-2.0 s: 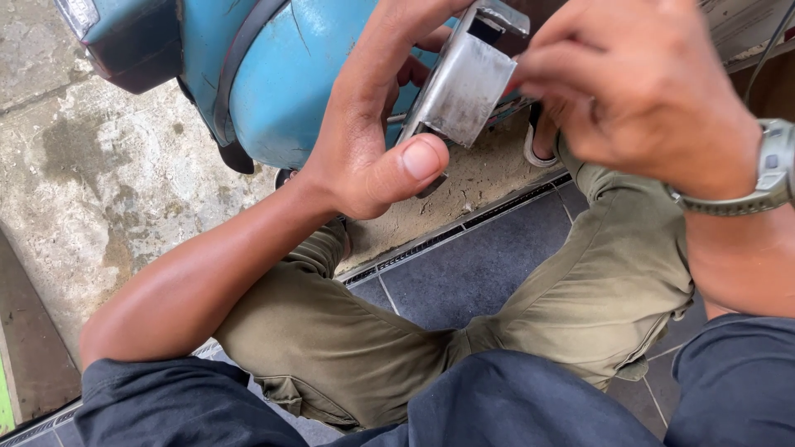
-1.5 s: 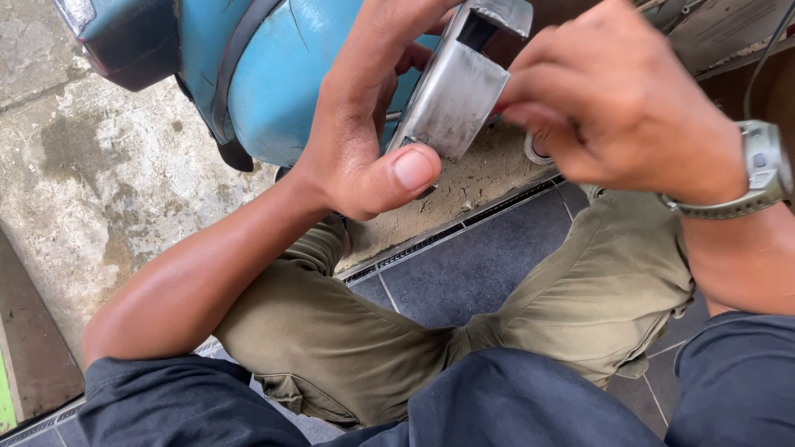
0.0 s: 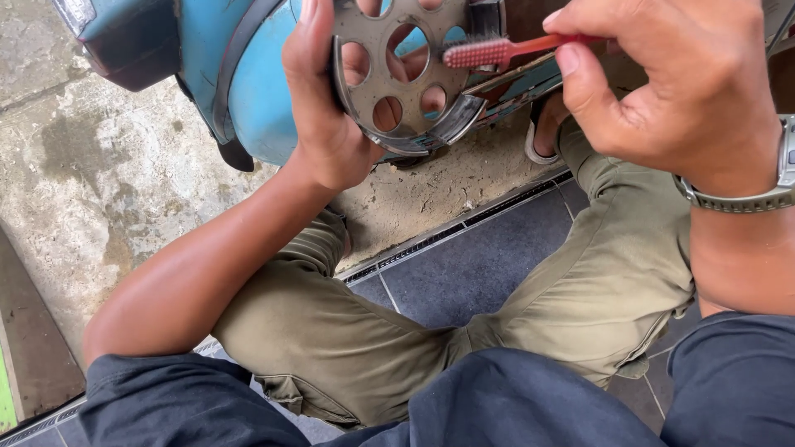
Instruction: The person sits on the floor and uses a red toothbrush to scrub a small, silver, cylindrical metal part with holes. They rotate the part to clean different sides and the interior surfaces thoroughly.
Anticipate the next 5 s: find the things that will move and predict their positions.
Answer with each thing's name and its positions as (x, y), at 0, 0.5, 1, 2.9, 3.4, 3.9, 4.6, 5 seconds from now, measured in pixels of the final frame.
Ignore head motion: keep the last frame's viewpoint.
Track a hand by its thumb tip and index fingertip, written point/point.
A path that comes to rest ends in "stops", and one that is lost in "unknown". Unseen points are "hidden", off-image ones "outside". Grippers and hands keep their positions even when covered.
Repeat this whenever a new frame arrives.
silver metal cylindrical part with holes: (412, 65) (414, 61) (426, 74) (467, 97) (465, 101) (467, 100) stops
red toothbrush: (524, 47) (514, 38) (497, 47) (541, 105) (558, 56) (541, 76) (569, 33) (539, 83)
left hand: (328, 20)/(371, 24) (329, 8)/(396, 8) (340, 5)/(428, 3) (488, 174)/(480, 7) (490, 181)/(486, 15) stops
right hand: (570, 42)/(558, 29) (547, 46)/(546, 29) (538, 63)/(536, 53) (576, 35)/(567, 46) (592, 26)/(568, 32) (585, 28)/(557, 36) (593, 6)/(577, 7) (580, 42)/(558, 47)

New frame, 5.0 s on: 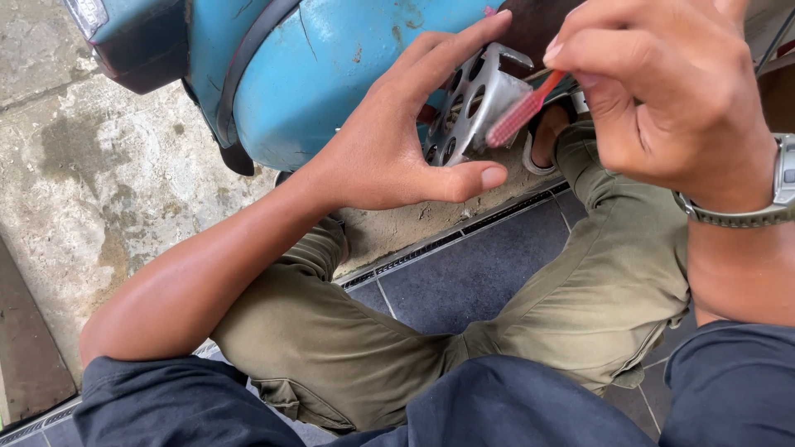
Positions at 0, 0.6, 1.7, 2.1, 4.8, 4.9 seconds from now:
red toothbrush: (547, 87) (559, 64) (583, 17) (590, 12) hidden hidden
left hand: (497, 180)/(500, 17) (494, 174)/(493, 14) (464, 141)/(504, 28) (474, 142)/(503, 26) (480, 161)/(510, 30) (480, 160)/(509, 30)
right hand: (588, 47)/(567, 51) (584, 31)/(573, 30) (609, 4)/outside (619, 2)/outside unknown

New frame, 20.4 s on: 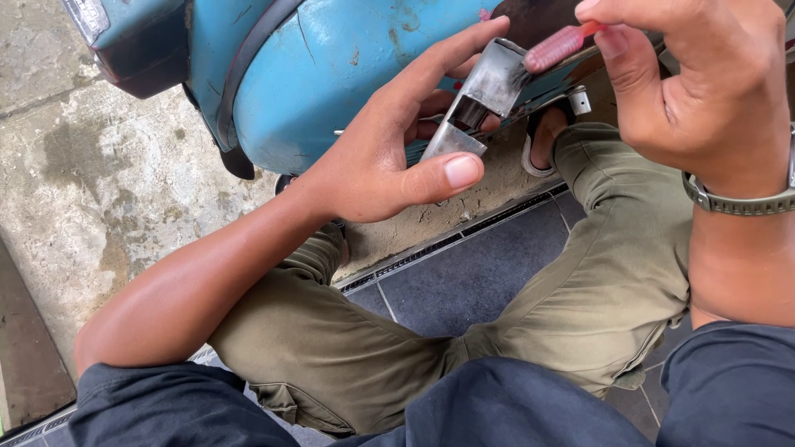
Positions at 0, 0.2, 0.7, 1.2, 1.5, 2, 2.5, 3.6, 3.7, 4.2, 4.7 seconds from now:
silver metal cylindrical part with holes: (476, 104) (476, 105) (473, 104) (475, 110) (476, 114) (473, 83) (482, 49) (418, 32) (416, 35) (416, 53) (418, 54)
red toothbrush: (589, 29) (590, 14) (574, 44) (571, 32) (568, 26) outside outside outside outside outside (545, 37)
left hand: (472, 172)/(493, 30) (473, 172)/(494, 30) (471, 169)/(491, 32) (472, 167)/(493, 41) (475, 165)/(493, 43) (479, 143)/(483, 4) (507, 147)/outside (473, 123)/outside (469, 125)/outside (469, 145)/outside (473, 142)/outside
right hand: (593, 10)/(593, 2) (599, 2)/outside (579, 30)/(579, 19) unknown

